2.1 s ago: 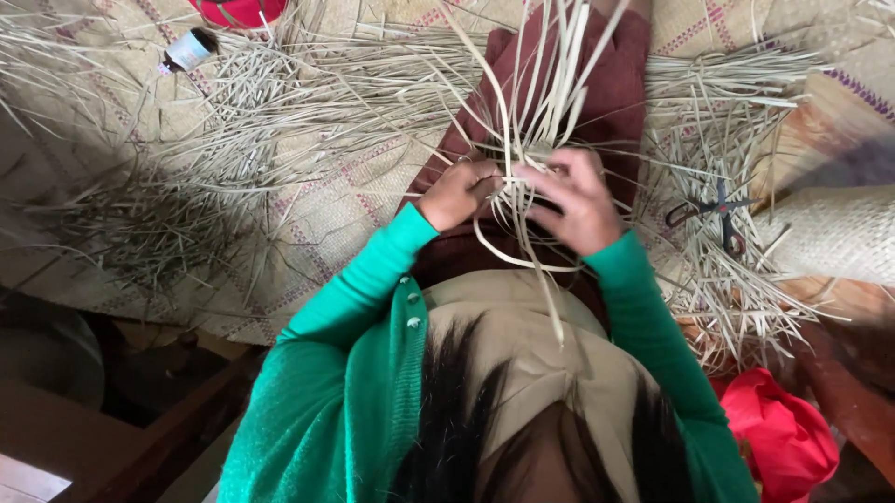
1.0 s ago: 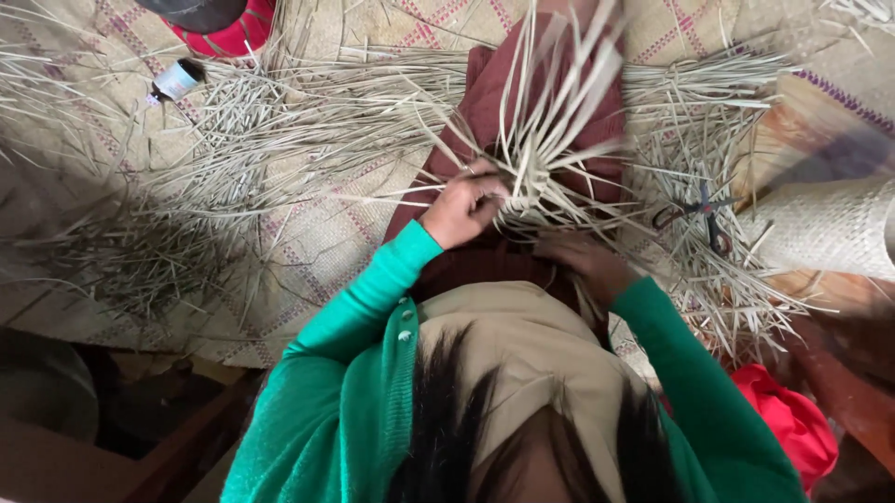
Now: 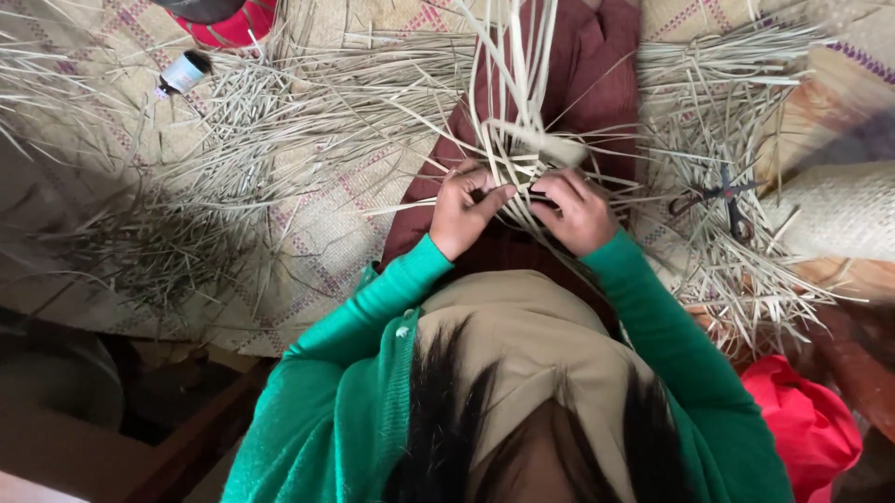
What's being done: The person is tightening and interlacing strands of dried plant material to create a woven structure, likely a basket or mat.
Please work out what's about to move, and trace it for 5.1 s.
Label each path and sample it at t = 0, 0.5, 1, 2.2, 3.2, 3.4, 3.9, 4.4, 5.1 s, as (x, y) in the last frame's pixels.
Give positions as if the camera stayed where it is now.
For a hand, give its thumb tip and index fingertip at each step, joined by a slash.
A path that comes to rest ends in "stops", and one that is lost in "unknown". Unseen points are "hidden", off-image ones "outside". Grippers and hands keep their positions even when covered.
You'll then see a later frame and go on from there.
left hand: (515, 190)/(496, 198) (520, 185)/(515, 198) (509, 189)/(513, 190) (512, 194)/(511, 197) (516, 176)/(509, 186) (507, 178)/(508, 187) (520, 191)/(509, 196) (521, 176)/(522, 186) (521, 182)/(518, 186)
right hand: (527, 198)/(533, 188) (521, 201)/(517, 184) (522, 181)/(529, 175) (529, 205)/(519, 200) (525, 185)/(527, 181) (522, 194)/(517, 196) (520, 169)/(523, 166) (524, 172)/(525, 161) (533, 173)/(529, 179)

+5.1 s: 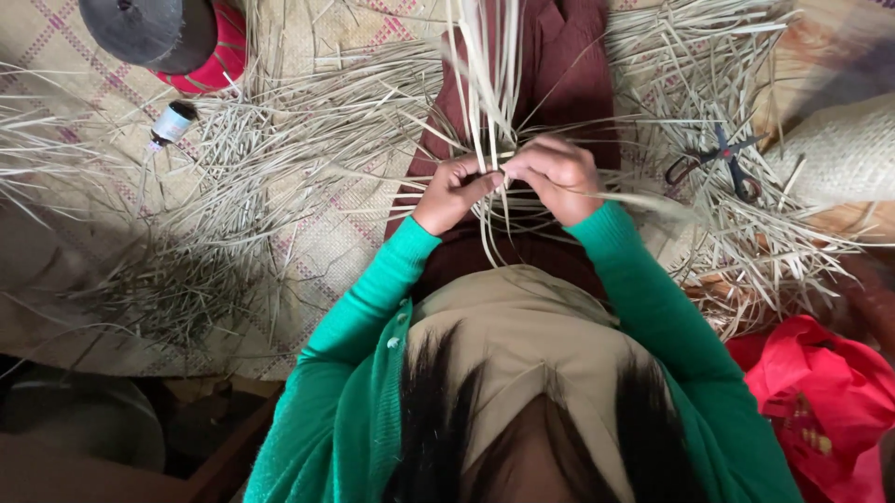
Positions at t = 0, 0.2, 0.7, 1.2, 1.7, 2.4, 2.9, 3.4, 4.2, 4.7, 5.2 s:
partly woven straw basket: (502, 179) (506, 177) (509, 174) (520, 178) (522, 193) (506, 179) (493, 181) (493, 182) (485, 186) (484, 186) (491, 180)
left hand: (503, 179)/(501, 183) (502, 179)/(502, 183) (503, 176)/(502, 177) (521, 188)/(513, 181) (500, 189)/(488, 189) (506, 184)/(506, 179) (430, 173)/(423, 192) (486, 189)/(481, 178) (474, 195)/(477, 187) (479, 192)/(480, 190) (481, 202)/(478, 190)
right hand: (512, 168)/(509, 175) (506, 158)/(510, 162) (527, 168)/(531, 169) (532, 201)/(543, 191) (509, 172)/(499, 180) (516, 173)/(515, 166) (504, 171)/(509, 170) (499, 173)/(504, 171) (481, 193)/(488, 192) (490, 194)/(493, 193) (498, 180)/(501, 173)

